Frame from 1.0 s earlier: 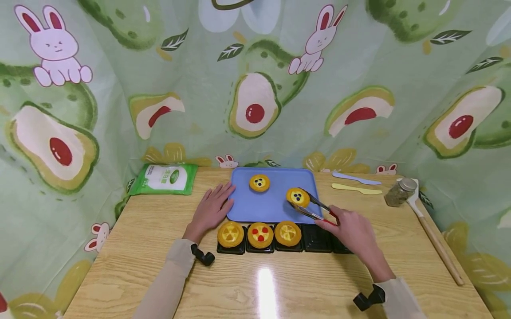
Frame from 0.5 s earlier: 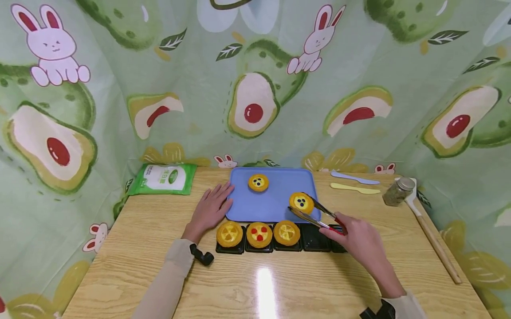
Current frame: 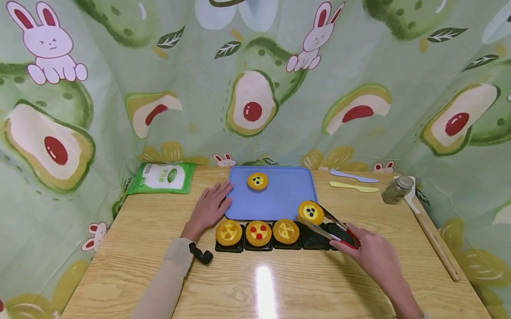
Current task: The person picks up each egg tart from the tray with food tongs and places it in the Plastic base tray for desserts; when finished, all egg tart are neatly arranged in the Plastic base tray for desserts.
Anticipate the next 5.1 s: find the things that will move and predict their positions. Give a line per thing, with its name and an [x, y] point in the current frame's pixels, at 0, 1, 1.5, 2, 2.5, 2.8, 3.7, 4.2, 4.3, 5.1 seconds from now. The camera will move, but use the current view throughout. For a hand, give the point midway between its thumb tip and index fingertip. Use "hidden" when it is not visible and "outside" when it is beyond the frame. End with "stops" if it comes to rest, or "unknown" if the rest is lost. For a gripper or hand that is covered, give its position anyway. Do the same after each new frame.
metal food tongs with red handles: [334, 230] [339, 246] [337, 245] [331, 230] [319, 214] [312, 206] [284, 187] [280, 187] stops
egg tart with three blueberries: [311, 213] [316, 233] stops
right hand: [338, 239] [345, 259] [344, 256] [337, 242] [326, 227] [319, 219] [291, 196] [286, 195] stops

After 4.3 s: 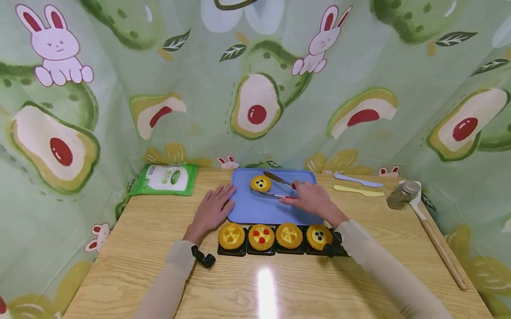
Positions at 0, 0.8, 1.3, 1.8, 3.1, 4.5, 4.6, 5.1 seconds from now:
metal food tongs with red handles: [283, 190] [280, 188] [280, 187] [281, 187] [292, 189] [360, 239] [365, 244] [380, 255]
egg tart with three blueberries: [260, 184] [260, 184] [260, 184] [261, 184] [269, 182] [335, 220] [340, 222] [353, 235]
right hand: [289, 197] [287, 196] [287, 195] [288, 196] [301, 199] [365, 253] [369, 256] [382, 270]

